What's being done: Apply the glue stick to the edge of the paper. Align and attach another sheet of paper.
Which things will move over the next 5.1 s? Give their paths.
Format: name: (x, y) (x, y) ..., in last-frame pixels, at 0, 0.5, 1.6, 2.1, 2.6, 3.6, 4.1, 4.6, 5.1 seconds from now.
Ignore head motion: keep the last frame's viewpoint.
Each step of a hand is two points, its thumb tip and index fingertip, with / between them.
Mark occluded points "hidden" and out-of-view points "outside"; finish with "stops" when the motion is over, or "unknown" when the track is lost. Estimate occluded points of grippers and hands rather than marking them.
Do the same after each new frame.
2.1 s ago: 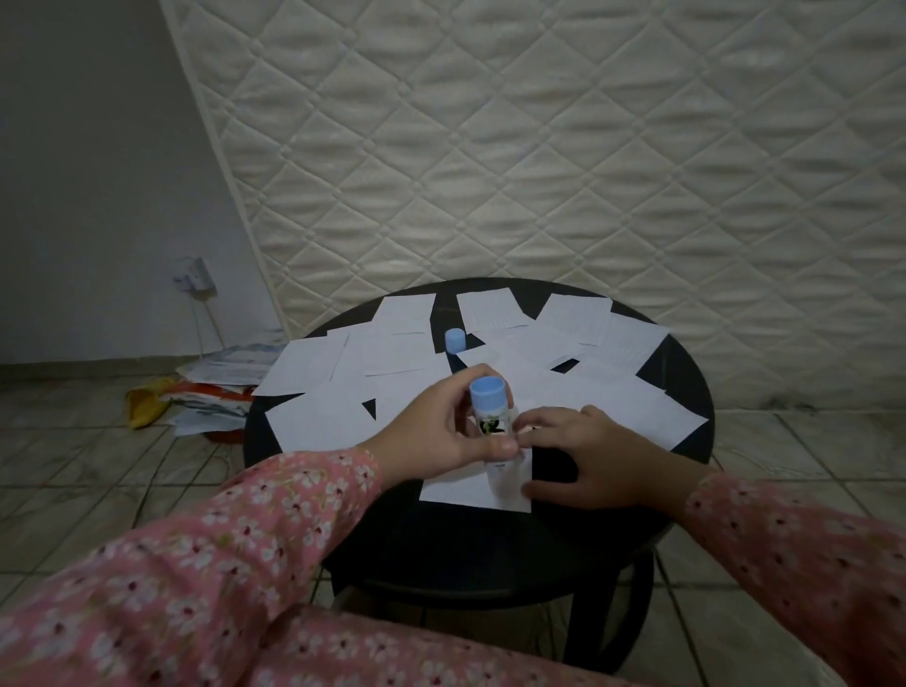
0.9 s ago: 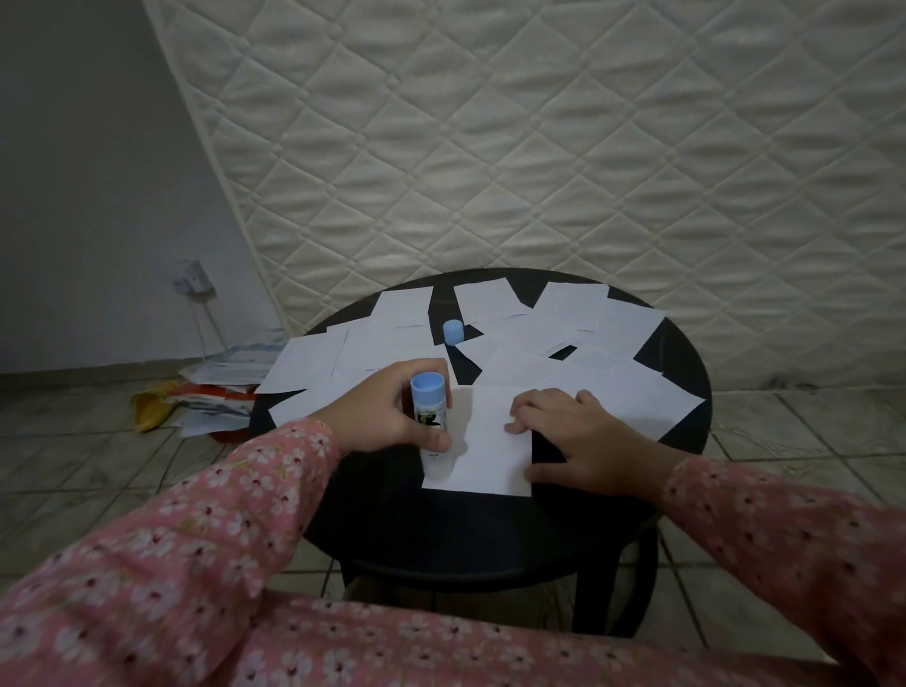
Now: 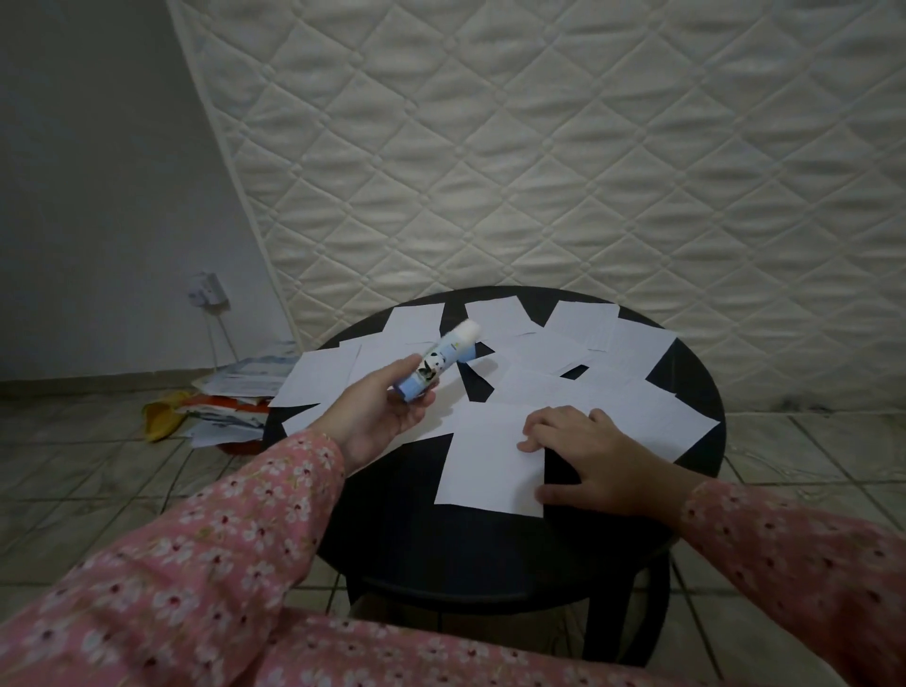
glue stick: (437, 360) (419, 395) (413, 402) stops
white paper sheet: (493, 458) (494, 461) (496, 484) (525, 471) (523, 481) (524, 501) (524, 501) (524, 501) hidden
lined paper sheet: (545, 392) (545, 392) (547, 404) (559, 396) (555, 407) (552, 381) (519, 411) (509, 453) (511, 470)
left hand: (421, 363)/(434, 370) (436, 428)/(430, 379) (439, 480)/(390, 472) (514, 495)/(523, 446) (503, 510)/(527, 470) (504, 378)/(493, 386) (452, 399)/(465, 387) (440, 452)/(449, 432) (446, 452)/(446, 444)
right hand: (527, 489)/(517, 444) (519, 473)/(506, 439) (563, 412)/(566, 383) (582, 416)/(584, 381) (589, 413)/(589, 378) (586, 390)/(573, 363) (564, 411)/(551, 398) (552, 429)/(561, 436) (566, 446)/(592, 443)

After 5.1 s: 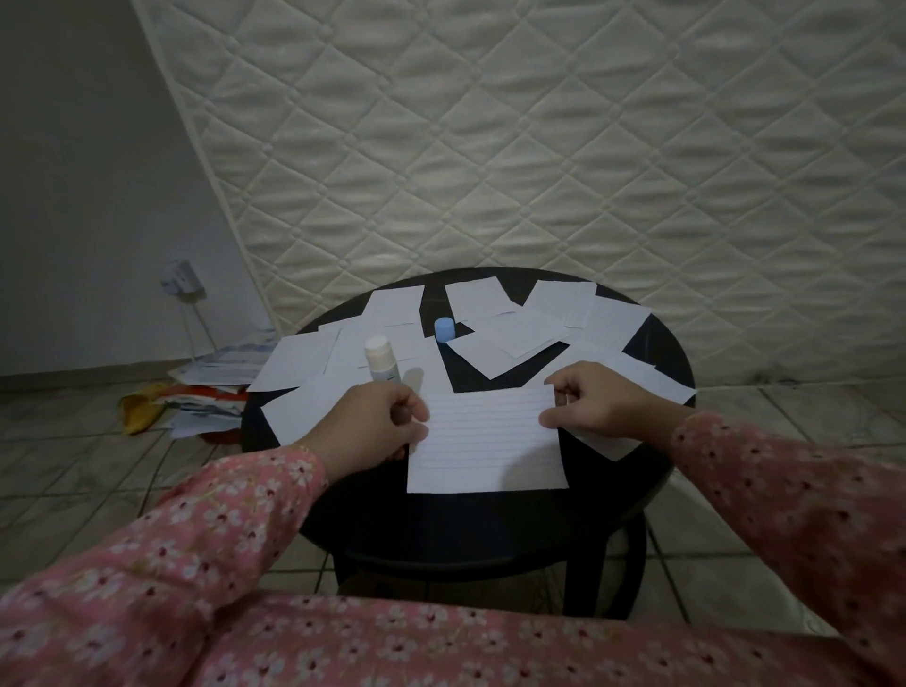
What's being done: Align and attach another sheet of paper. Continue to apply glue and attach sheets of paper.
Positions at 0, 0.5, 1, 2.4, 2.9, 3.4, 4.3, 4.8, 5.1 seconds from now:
glue stick: (382, 365) (382, 365) (382, 365) (382, 365) (382, 365) (382, 365) (382, 365) (357, 355) (323, 361)
lined paper sheet: (486, 441) (485, 444) (487, 450) (480, 457) (480, 455) (489, 454) stops
left hand: (424, 428)/(425, 420) (427, 428)/(430, 417) (456, 425)/(454, 403) (487, 477)/(479, 423) (442, 490)/(462, 437) (450, 464)/(462, 424) (395, 422)/(369, 403) (391, 382)/(388, 364) (369, 409)/(348, 380)
right hand: (542, 419)/(567, 415) (548, 418)/(564, 420) (524, 407)/(520, 403) (516, 443)/(509, 393) (510, 476)/(490, 431) (535, 441)/(506, 436) (474, 388)/(464, 379) (427, 390)/(433, 390) (417, 398)/(430, 371)

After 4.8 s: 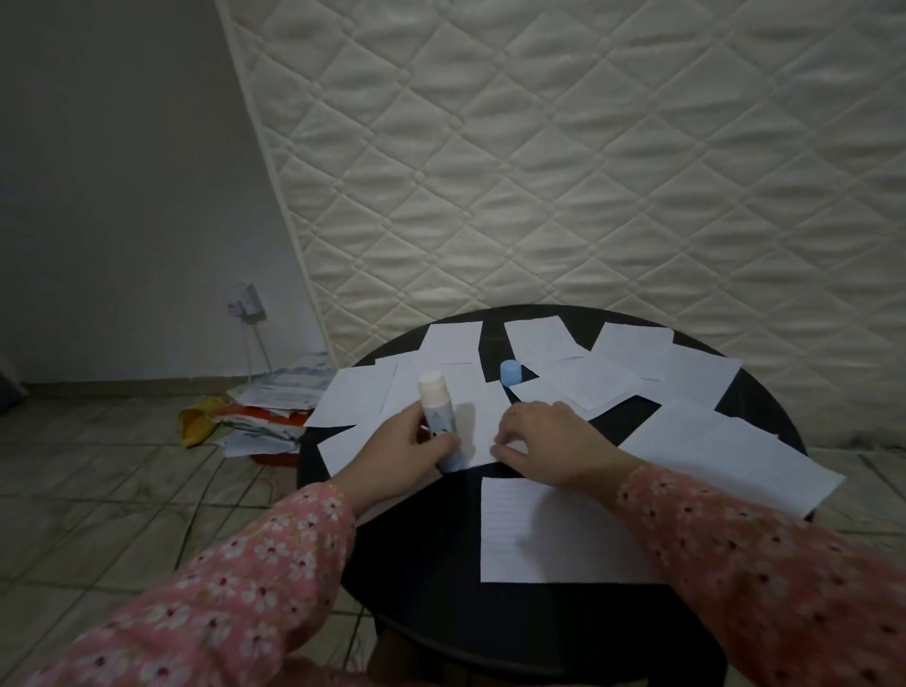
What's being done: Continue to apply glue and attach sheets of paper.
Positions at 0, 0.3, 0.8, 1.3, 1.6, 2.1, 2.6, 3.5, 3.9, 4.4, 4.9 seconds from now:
glue stick: (440, 421) (403, 419) (448, 410) (487, 400) (474, 404) (482, 401) (488, 405) (444, 397) (444, 399) (452, 402) (476, 388)
lined paper sheet: (563, 530) (563, 530) (574, 533) (580, 553) stops
white paper sheet: (477, 428) (481, 435) (492, 433) (518, 446) (513, 446) (513, 453) (530, 451) (529, 456) (538, 454) stops
left hand: (456, 432)/(453, 411) (430, 459)/(408, 425) (459, 445)/(445, 425) (493, 437)/(470, 416) (479, 446)/(462, 419) (491, 445)/(469, 417) (498, 451)/(473, 424) (460, 418)/(445, 391) (463, 433)/(439, 397) (461, 419)/(444, 399) (492, 419)/(476, 409)
right hand: (492, 442)/(496, 440) (480, 450)/(493, 419) (529, 490)/(511, 447) (540, 441)/(534, 416) (534, 433)/(541, 410) (531, 458)/(528, 423) (552, 448)/(545, 419) (548, 449)/(545, 418) (638, 456)/(624, 421) (656, 483)/(637, 453) (627, 438)/(582, 409)

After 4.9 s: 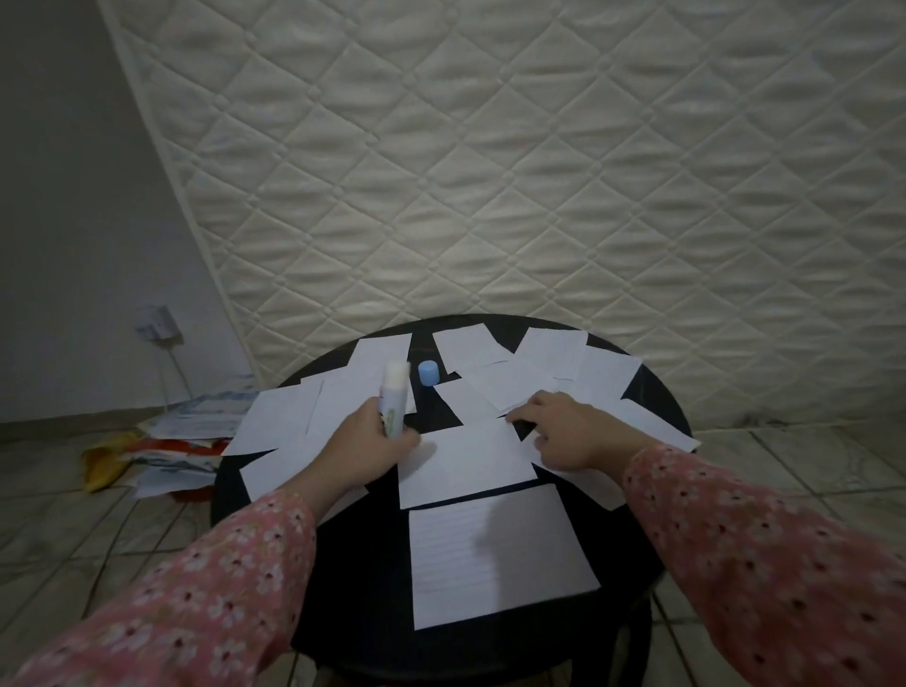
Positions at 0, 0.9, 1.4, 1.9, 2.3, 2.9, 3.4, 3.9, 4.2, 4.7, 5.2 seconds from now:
glue stick: (394, 402) (395, 384) (436, 399) (481, 421) (459, 424) (389, 433) (342, 389) (459, 379) (472, 381) (473, 391) (439, 399)
white paper sheet: (464, 462) (448, 462) (442, 461) (450, 465) (446, 465) (441, 458) (440, 456) (445, 460) (448, 461) (444, 474) (445, 473)
left hand: (415, 431)/(400, 423) (411, 403)/(396, 391) (463, 409)/(451, 399) (501, 425)/(486, 421) (478, 431)/(467, 427) (405, 436)/(400, 429) (337, 365)/(342, 372) (474, 383)/(457, 355) (488, 387)/(473, 362) (487, 402)/(477, 374) (452, 410)/(444, 373)
right hand: (544, 437)/(503, 413) (502, 457)/(488, 421) (497, 472)/(488, 422) (500, 472)/(487, 421) (497, 475)/(486, 424) (496, 474)/(486, 425) (496, 476)/(485, 424) (487, 465)/(486, 424) (485, 466)/(488, 425) (492, 473)/(488, 428) (489, 473)/(483, 425)

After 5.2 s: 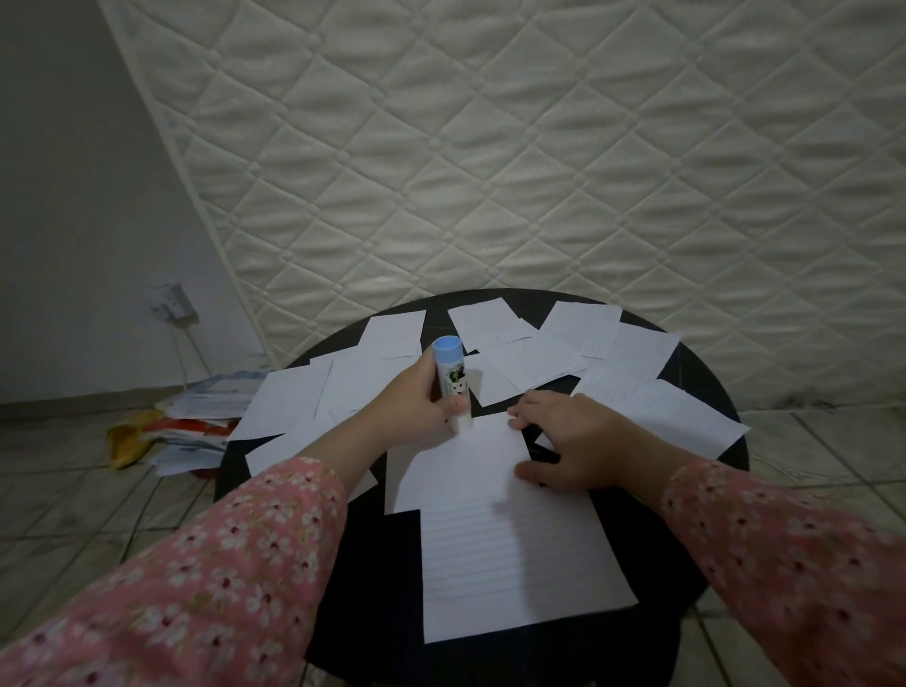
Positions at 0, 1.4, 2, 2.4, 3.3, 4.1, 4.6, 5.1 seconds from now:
glue stick: (453, 382) (379, 412) (384, 418) (385, 400) (397, 389) (368, 351) (453, 371) (475, 378)
white paper sheet: (460, 463) (441, 451) (443, 449) (445, 449) (447, 450) (437, 449) (441, 455) (445, 455)
left hand: (468, 395)/(459, 354) (398, 427)/(388, 384) (403, 439)/(396, 397) (405, 415)/(395, 374) (420, 395)/(404, 359) (389, 348)/(372, 338) (479, 370)/(459, 350) (501, 384)/(482, 360)
right hand: (508, 464)/(502, 411) (413, 457)/(414, 415) (415, 466)/(417, 429) (413, 468)/(419, 426) (415, 466)/(419, 427) (413, 447)/(408, 407) (493, 442)/(492, 401) (485, 466)/(488, 409)

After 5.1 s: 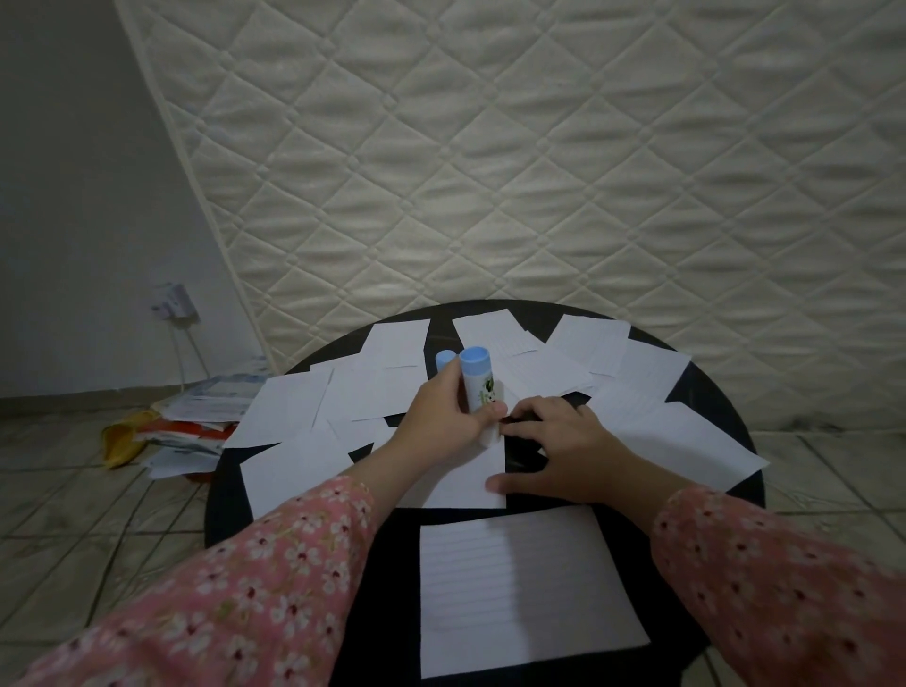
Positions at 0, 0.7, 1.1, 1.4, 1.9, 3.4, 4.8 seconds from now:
glue stick: (480, 392) (485, 398) (486, 412) (488, 429) (394, 349) (442, 356) (450, 366)
white paper sheet: (446, 472) (447, 473) (446, 476) (443, 476) (434, 467) (458, 474) (471, 465)
left hand: (508, 400)/(488, 374) (512, 407)/(498, 382) (513, 429)/(503, 401) (512, 450)/(505, 420) (402, 338)/(395, 337) (458, 365)/(432, 334) (446, 476)/(451, 440)
right hand: (488, 485)/(492, 425) (486, 492)/(491, 431) (495, 512)/(487, 436) (500, 511)/(491, 434) (495, 506)/(493, 424) (500, 461)/(504, 415) (600, 450)/(614, 393)

